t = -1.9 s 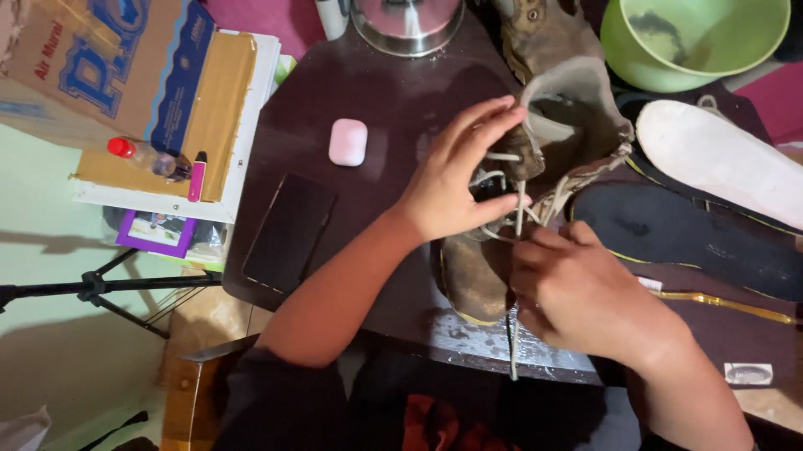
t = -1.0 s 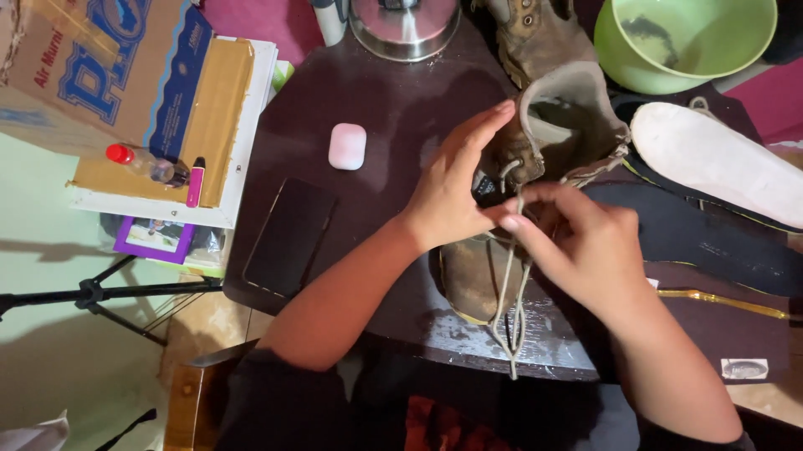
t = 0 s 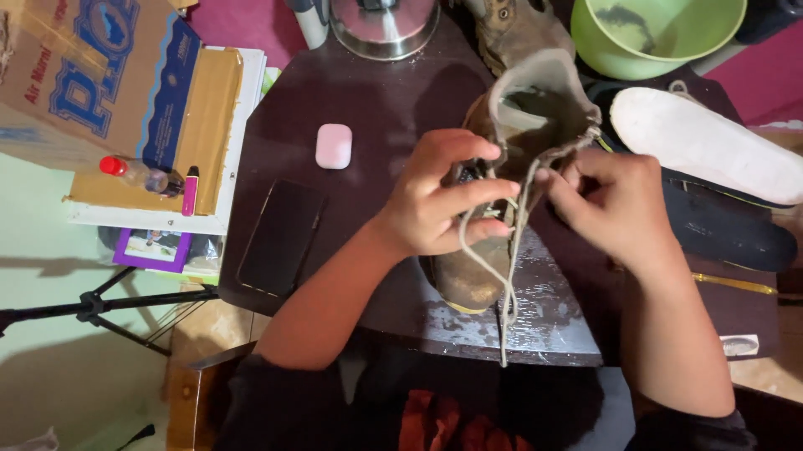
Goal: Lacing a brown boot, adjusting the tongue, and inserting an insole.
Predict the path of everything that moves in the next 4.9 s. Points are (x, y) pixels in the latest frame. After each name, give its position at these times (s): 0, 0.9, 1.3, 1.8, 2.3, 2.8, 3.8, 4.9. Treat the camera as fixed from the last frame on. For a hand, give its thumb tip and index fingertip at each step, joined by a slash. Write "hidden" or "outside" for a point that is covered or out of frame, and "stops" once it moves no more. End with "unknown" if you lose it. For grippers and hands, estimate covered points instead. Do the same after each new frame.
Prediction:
beige shoelace: (514, 219) (497, 196) (494, 198) (513, 215) (525, 250) (535, 289) (529, 256) (508, 195)
left hand: (501, 228)/(509, 186) (280, 236)/(358, 151) (387, 169)/(350, 153) (296, 422)/(381, 378) outside (530, 348)/(574, 337) (516, 334)/(519, 339) (427, 225)/(434, 226)
right hand: (543, 176)/(576, 207) (560, 171)/(579, 184) (553, 204)/(562, 209) (614, 268)/(604, 245) (521, 379)/(523, 381) outside (551, 280)/(575, 238) (754, 279)/(737, 281)

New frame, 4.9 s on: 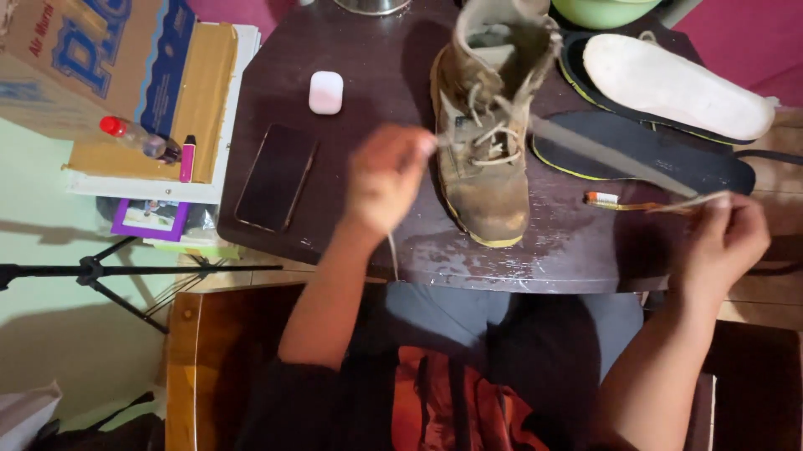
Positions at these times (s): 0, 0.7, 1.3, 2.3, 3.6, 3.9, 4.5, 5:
brown boot: (489, 125) (486, 111) stops
beige shoelace: (496, 125) (504, 88) (489, 94) (485, 93) (513, 86) (503, 109) (492, 111) (481, 111)
left hand: (419, 142)/(426, 144) (488, 75)/(482, 65) (452, 100)/(442, 98) (500, 141)/(440, 115) (467, 91)/(488, 92) (496, 150)/(498, 116) (483, 130)/(475, 121) (488, 139)/(490, 134)
right hand: (725, 202)/(711, 207) (535, 91)/(546, 88) (544, 109)/(545, 104) (494, 244)/(472, 205) (543, 99)/(537, 84) (512, 118)/(519, 100) (494, 142)/(493, 143) (498, 137)/(490, 137)

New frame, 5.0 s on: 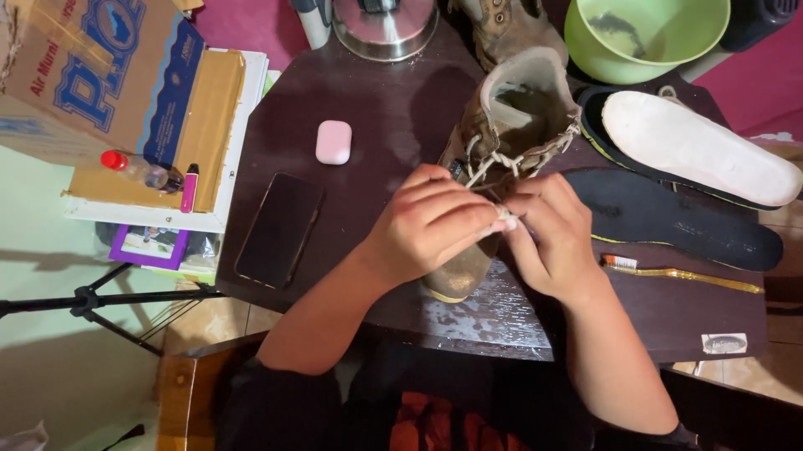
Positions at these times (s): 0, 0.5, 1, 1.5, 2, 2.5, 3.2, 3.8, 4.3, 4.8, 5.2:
beige shoelace: (494, 194) (496, 206) (489, 203) (475, 200) (494, 172) (490, 172) (496, 165) (501, 162) (503, 161) (504, 160) (501, 169)
left hand: (500, 221)/(503, 219) (495, 209)/(488, 203) (481, 201)/(472, 205) (456, 152)/(447, 154) (411, 118)/(405, 125) (442, 173)/(449, 141) (463, 170)/(446, 175) (458, 144)/(425, 171) (426, 141)/(435, 145) (435, 165)/(427, 127) (474, 174)/(448, 174)
right hand: (511, 218)/(502, 212) (494, 219)/(520, 216) (480, 232)/(498, 261) (492, 266)/(524, 276) (582, 255)/(578, 263) (544, 238)/(550, 192) (543, 195)/(537, 199) (564, 160)/(586, 213) (562, 175)/(585, 214) (548, 180)/(569, 214) (546, 183)/(573, 216)

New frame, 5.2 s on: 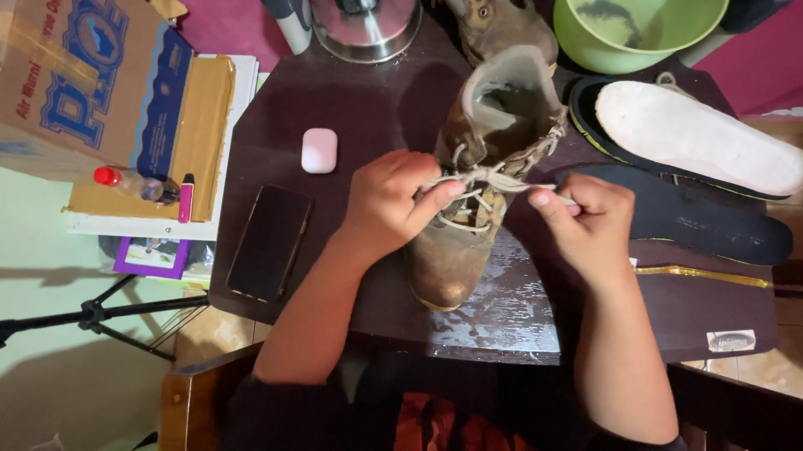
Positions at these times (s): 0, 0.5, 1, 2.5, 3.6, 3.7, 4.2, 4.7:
brown boot: (479, 175) (479, 175) (480, 176) (482, 159) (525, 227) stops
beige shoelace: (487, 178) (490, 170) (502, 243) stops
left hand: (458, 185)/(433, 185) (445, 152)/(423, 168) (481, 227)/(444, 108) (451, 181)/(463, 147) (592, 163)/(565, 164) (602, 144)/(547, 164) (600, 123)/(584, 136) (621, 117)/(578, 150)
right hand: (537, 188)/(567, 220) (573, 169)/(594, 204) (598, 162)/(593, 141) (621, 96)/(637, 57) (609, 195)/(595, 114) (607, 190)/(597, 109) (596, 186)/(595, 119) (593, 183)/(592, 116)

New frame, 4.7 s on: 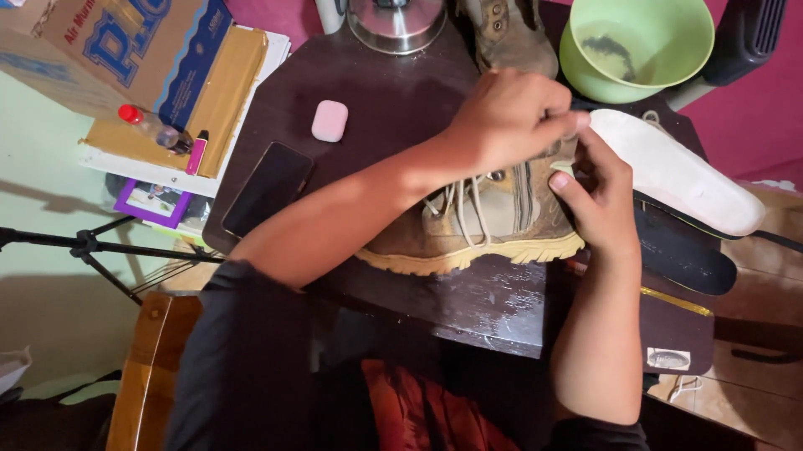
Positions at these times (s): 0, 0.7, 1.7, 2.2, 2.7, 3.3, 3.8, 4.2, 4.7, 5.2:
brown boot: (492, 207) (478, 186) (690, 383) (723, 324) (749, 277) (532, 29) (506, 34) (506, 56) stops
brown boot: (512, 35) (512, 35) (527, 49) (492, 53) (411, 197) (402, 208) (407, 225) (462, 190) (488, 228) (477, 222)
left hand: (583, 115)/(545, 141) (411, 238)/(383, 185) (574, 73)/(483, 23) (516, 90)/(451, 45) (382, 309)/(354, 220) (370, 334)/(341, 240) (331, 319)/(340, 251) (350, 210)/(387, 175) (507, 241)/(541, 260) (437, 218)/(459, 185)
right hand: (555, 174)/(565, 119) (526, 152)/(533, 126) outside unknown

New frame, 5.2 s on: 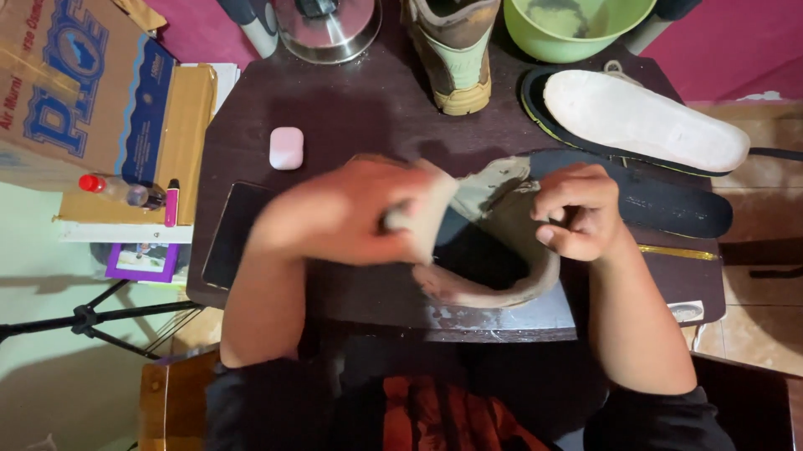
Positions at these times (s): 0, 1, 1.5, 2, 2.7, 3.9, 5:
brown boot: (458, 232) (459, 222) (462, 222) (449, 223) (438, 221) (450, 229) (480, 231)
white insole: (644, 120) (644, 120) (658, 99) (546, 228) (562, 212) hidden hidden
left hand: (412, 245)/(427, 204) (386, 252)/(389, 163) (404, 254)/(424, 159) (399, 262)/(421, 172) (391, 257)/(412, 171) (406, 259)/(428, 172) (458, 277)/(479, 218)
right hand: (534, 234)/(538, 222) (624, 150)/(661, 81) (628, 142)/(663, 95) (622, 289)/(612, 215) (457, 222)/(476, 216) (507, 237)/(502, 239) (484, 309)/(465, 307)

